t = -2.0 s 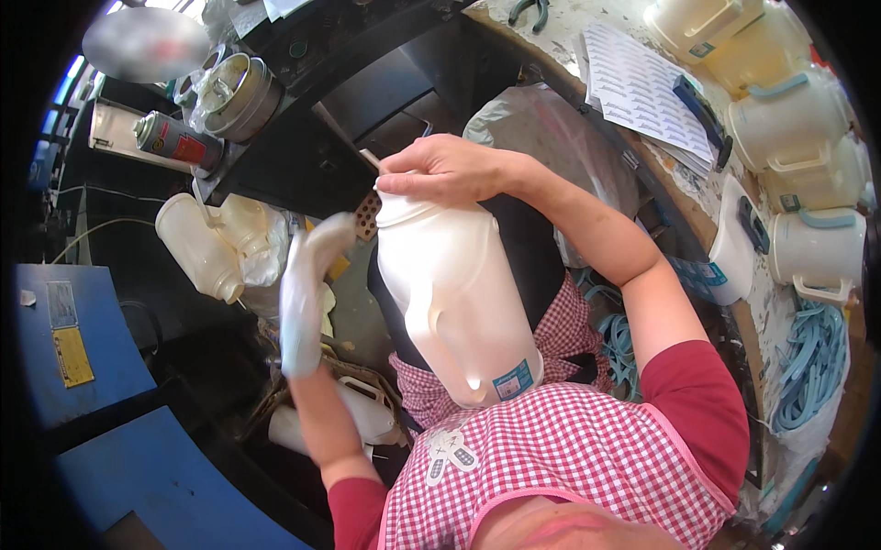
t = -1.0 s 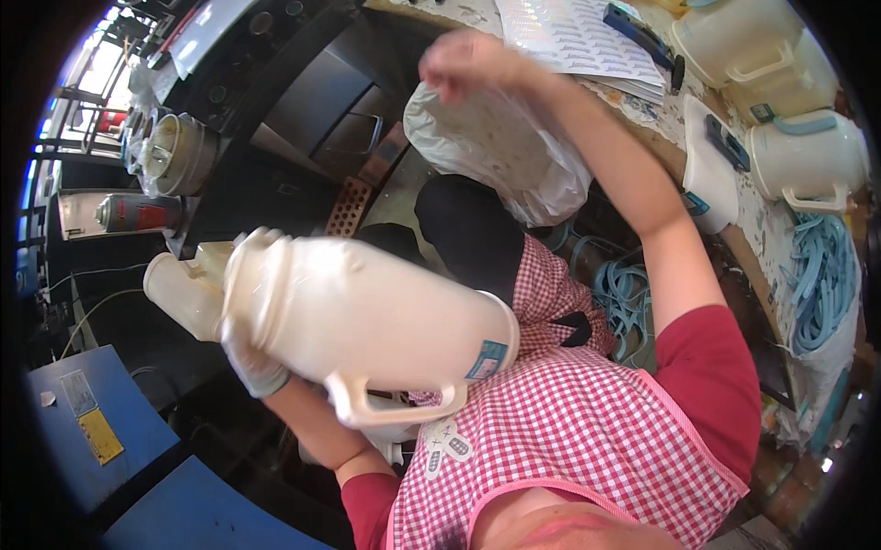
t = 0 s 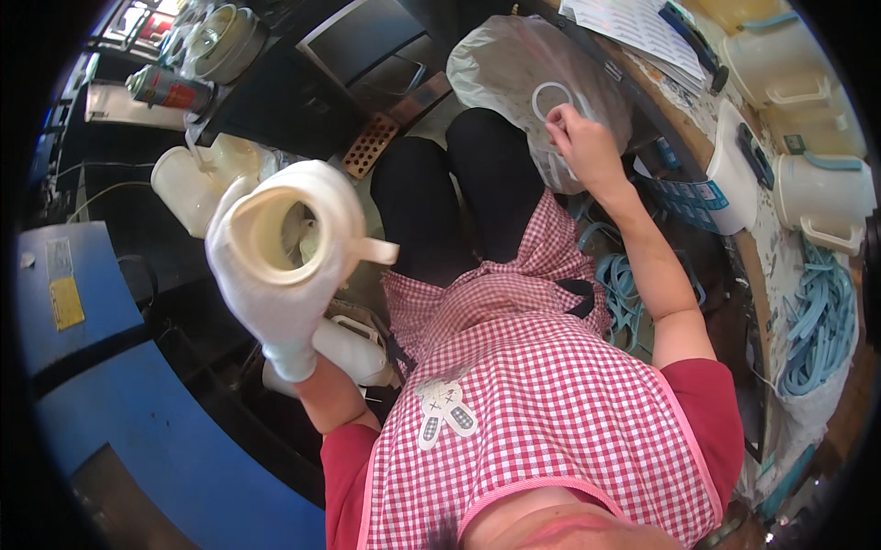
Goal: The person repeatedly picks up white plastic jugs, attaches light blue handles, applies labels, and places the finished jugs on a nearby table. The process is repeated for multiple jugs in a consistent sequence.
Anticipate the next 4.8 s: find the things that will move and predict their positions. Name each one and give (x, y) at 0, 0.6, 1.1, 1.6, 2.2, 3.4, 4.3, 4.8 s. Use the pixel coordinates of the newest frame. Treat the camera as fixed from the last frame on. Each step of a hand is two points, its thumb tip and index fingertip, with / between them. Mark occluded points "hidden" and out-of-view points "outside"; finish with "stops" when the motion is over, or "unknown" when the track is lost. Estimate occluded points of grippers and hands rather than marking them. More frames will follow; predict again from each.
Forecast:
white plastic jug: (300, 234) (364, 244) (321, 236) (423, 219) (433, 212) (450, 205) (439, 205) (331, 57)
white plastic ring: (553, 102) (386, 246) hidden hidden hidden hidden hidden hidden
black utility knife: (720, 78) (720, 78) (720, 78) (710, 83) hidden hidden outside (635, 12)
left hand: (342, 234)/(248, 192) (434, 262)/(366, 201) (372, 251)/(281, 184) (321, 88)/(344, 83) (415, 70)/(389, 84) (417, 172)/(409, 180) (415, 60)/(381, 79) (227, 255)/(219, 180)
right hand: (548, 129)/(552, 125) (430, 267)/(377, 255) (505, 217)/(463, 190) (719, 86)/(710, 72) (619, 15)/(620, 16) (453, 163)/(473, 159) (615, 3)/outside outside

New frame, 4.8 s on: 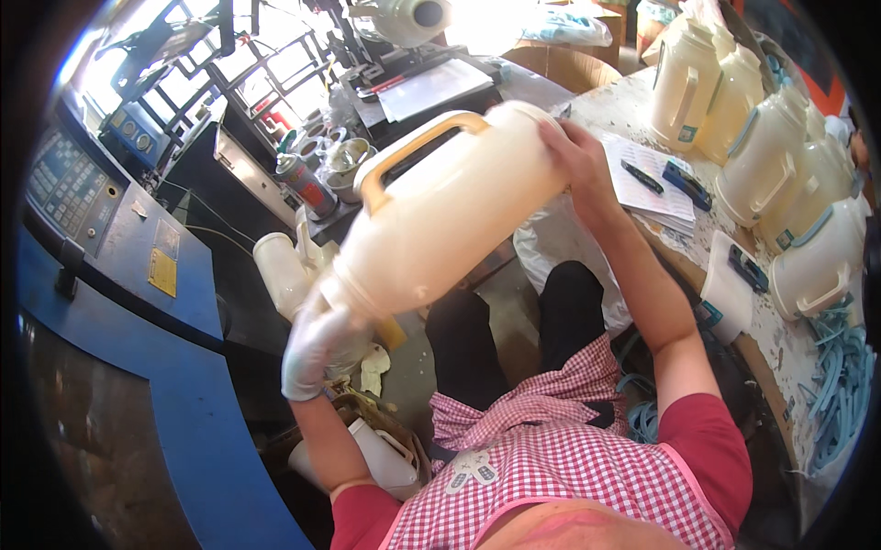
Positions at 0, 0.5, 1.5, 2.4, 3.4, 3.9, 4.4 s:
white plastic jug: (447, 213) (375, 191) hidden (418, 20) stops
white plastic jug: (410, 16) (406, 47) (511, 233) (534, 321) (539, 332) (513, 333) (503, 354)
light blue handle: hidden hidden hidden hidden hidden (474, 208) (510, 258)
left hand: (354, 309)/(357, 265) (370, 280)/(404, 260) (469, 25)/outside (524, 193)/(500, 200) (519, 338)/(530, 306) (413, 283)/(435, 319) (444, 304)/(477, 302)
right hand: (542, 127)/(526, 131) (433, 43)/(426, 27) (491, 155)/(489, 126) (798, 318)/(799, 321) (841, 315)/(842, 318) (535, 225)/(544, 200) (547, 279)/(528, 273)

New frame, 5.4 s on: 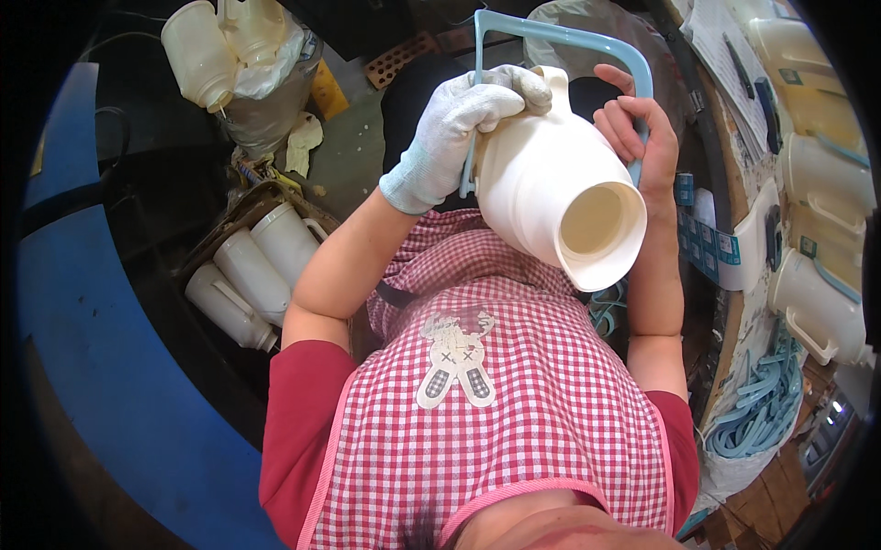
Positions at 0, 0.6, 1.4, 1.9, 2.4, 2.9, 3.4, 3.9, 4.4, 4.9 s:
white plastic jug: (553, 186) (499, 149) (811, 187) hidden hidden hidden hidden hidden hidden hidden
white plastic jug: (255, 275) hidden hidden hidden hidden (252, 270) (275, 239) (491, 126) stops
light blue handle: (564, 36) (176, 1) hidden hidden hidden hidden hidden hidden hidden hidden
blue barcode label: hidden hidden hidden hidden (738, 261) (627, 252) (571, 168) (570, 185) (530, 198) (512, 198)
left hand: (513, 100)/(533, 107) outside (451, 80)/(477, 91) (625, 188)/(631, 187) (466, 117)/(484, 117) (275, 239)/(266, 234) (287, 242)/(284, 232) (537, 216)/(532, 198) (540, 224)/(549, 201) (548, 251)/(534, 238)
right hand: (627, 99)/(593, 72) (642, 78)/(611, 74) (833, 125)/(845, 148) (728, 262)/(742, 261) (741, 254)/(752, 255) (635, 270)/(640, 268) (593, 182)/(600, 172) (588, 184)/(590, 162) (545, 195)/(544, 176) (565, 97)/(576, 93)

